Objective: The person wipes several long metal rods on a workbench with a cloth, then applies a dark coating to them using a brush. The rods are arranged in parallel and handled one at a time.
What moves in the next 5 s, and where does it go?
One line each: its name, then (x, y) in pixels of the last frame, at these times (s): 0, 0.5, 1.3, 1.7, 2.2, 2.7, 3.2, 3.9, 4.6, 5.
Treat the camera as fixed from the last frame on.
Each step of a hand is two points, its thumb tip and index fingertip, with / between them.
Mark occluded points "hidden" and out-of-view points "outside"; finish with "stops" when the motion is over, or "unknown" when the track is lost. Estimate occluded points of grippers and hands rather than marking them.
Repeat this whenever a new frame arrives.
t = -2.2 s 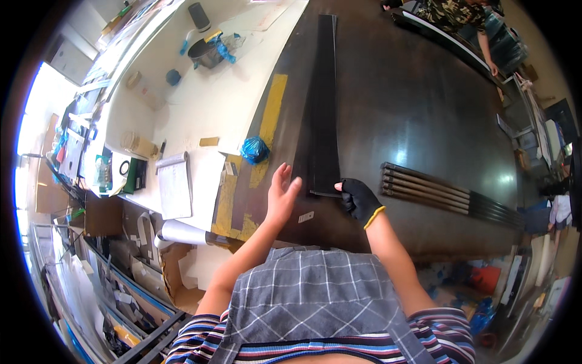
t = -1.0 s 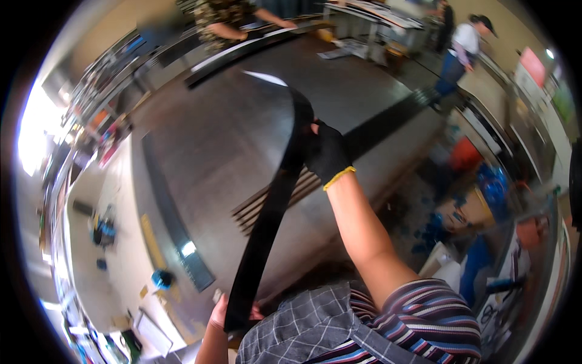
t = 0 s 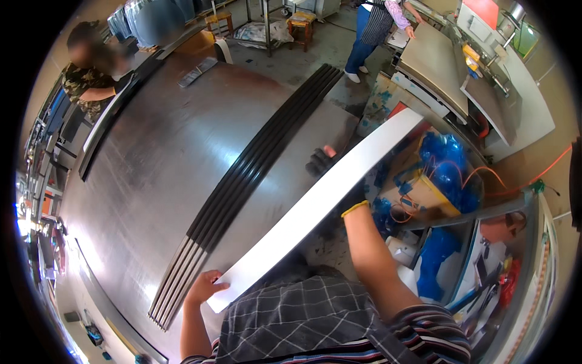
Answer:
long black sheet strip: (314, 207) (299, 208) (301, 179) hidden hidden hidden (247, 242) (247, 242) (247, 242) (259, 241)
white backing paper strip: (314, 207) (299, 191) (311, 141) (311, 136) (308, 129) (305, 139) (293, 155) (212, 305) outside outside
left hand: (229, 285)/(223, 280) (222, 303)/(216, 299) (290, 177)/(286, 167) (347, 136)/(342, 120) (336, 135)/(337, 127) (333, 137)/(334, 126) (332, 140)/(337, 131) (235, 318)/(232, 316) outside (274, 328)/(273, 322)
right hand: (343, 150)/(324, 149) (323, 167)/(318, 173) (354, 110)/(352, 109) (340, 114)/(336, 113) (341, 121)/(341, 112) (337, 112)/(338, 109) (339, 128)/(340, 121) (297, 167)/(299, 161) (271, 271)/(251, 259) (270, 267)/(265, 263)

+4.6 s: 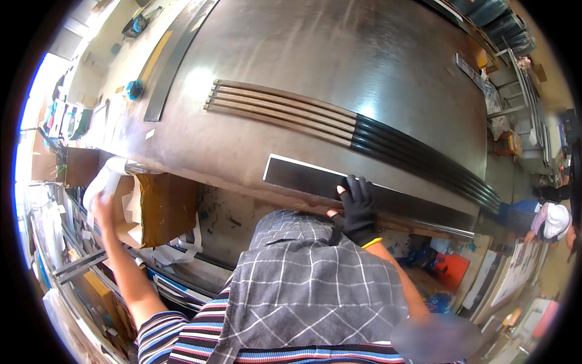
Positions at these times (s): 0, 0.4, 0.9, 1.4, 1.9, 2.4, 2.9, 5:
long black sheet strip: (396, 202) (401, 211) (444, 226) (438, 181) (452, 184) (473, 169) (468, 153) (437, 144)
white backing paper strip: (103, 185) (131, 177) (131, 177) (131, 177) hidden hidden hidden hidden
left hand: (121, 199)/(113, 193) (264, 231)/(267, 225) (413, 217)/(415, 206) (360, 125)/(362, 131) (317, 102)/(318, 105) (373, 103)/(373, 105) (398, 103)/(398, 104) (314, 87)/(296, 81)
right hand: (338, 212)/(347, 190) (348, 214)/(354, 208) (421, 226)/(433, 223) (460, 226)/(458, 217) (480, 225)/(478, 226) (496, 213)/(495, 212) (494, 194)/(492, 198) (489, 210)/(489, 211)

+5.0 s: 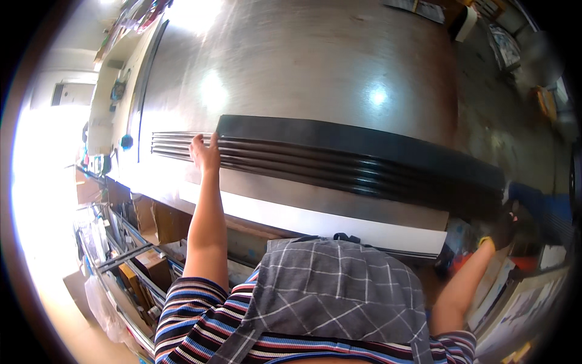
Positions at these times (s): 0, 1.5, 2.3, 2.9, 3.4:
long black sheet strip: (377, 146) (386, 126) stops
white backing paper strip: (309, 223) (316, 209) (300, 208) (252, 200) (142, 188)
left hand: (221, 135)/(208, 135) (391, 248)/(410, 232) (385, 235)/(409, 237) (199, 208)/(203, 202) (185, 221)/(185, 218)
right hand: (505, 212)/(507, 212) (441, 228)/(449, 227) (411, 236)/(424, 231) (413, 228)/(435, 228) (241, 219)/(240, 203)

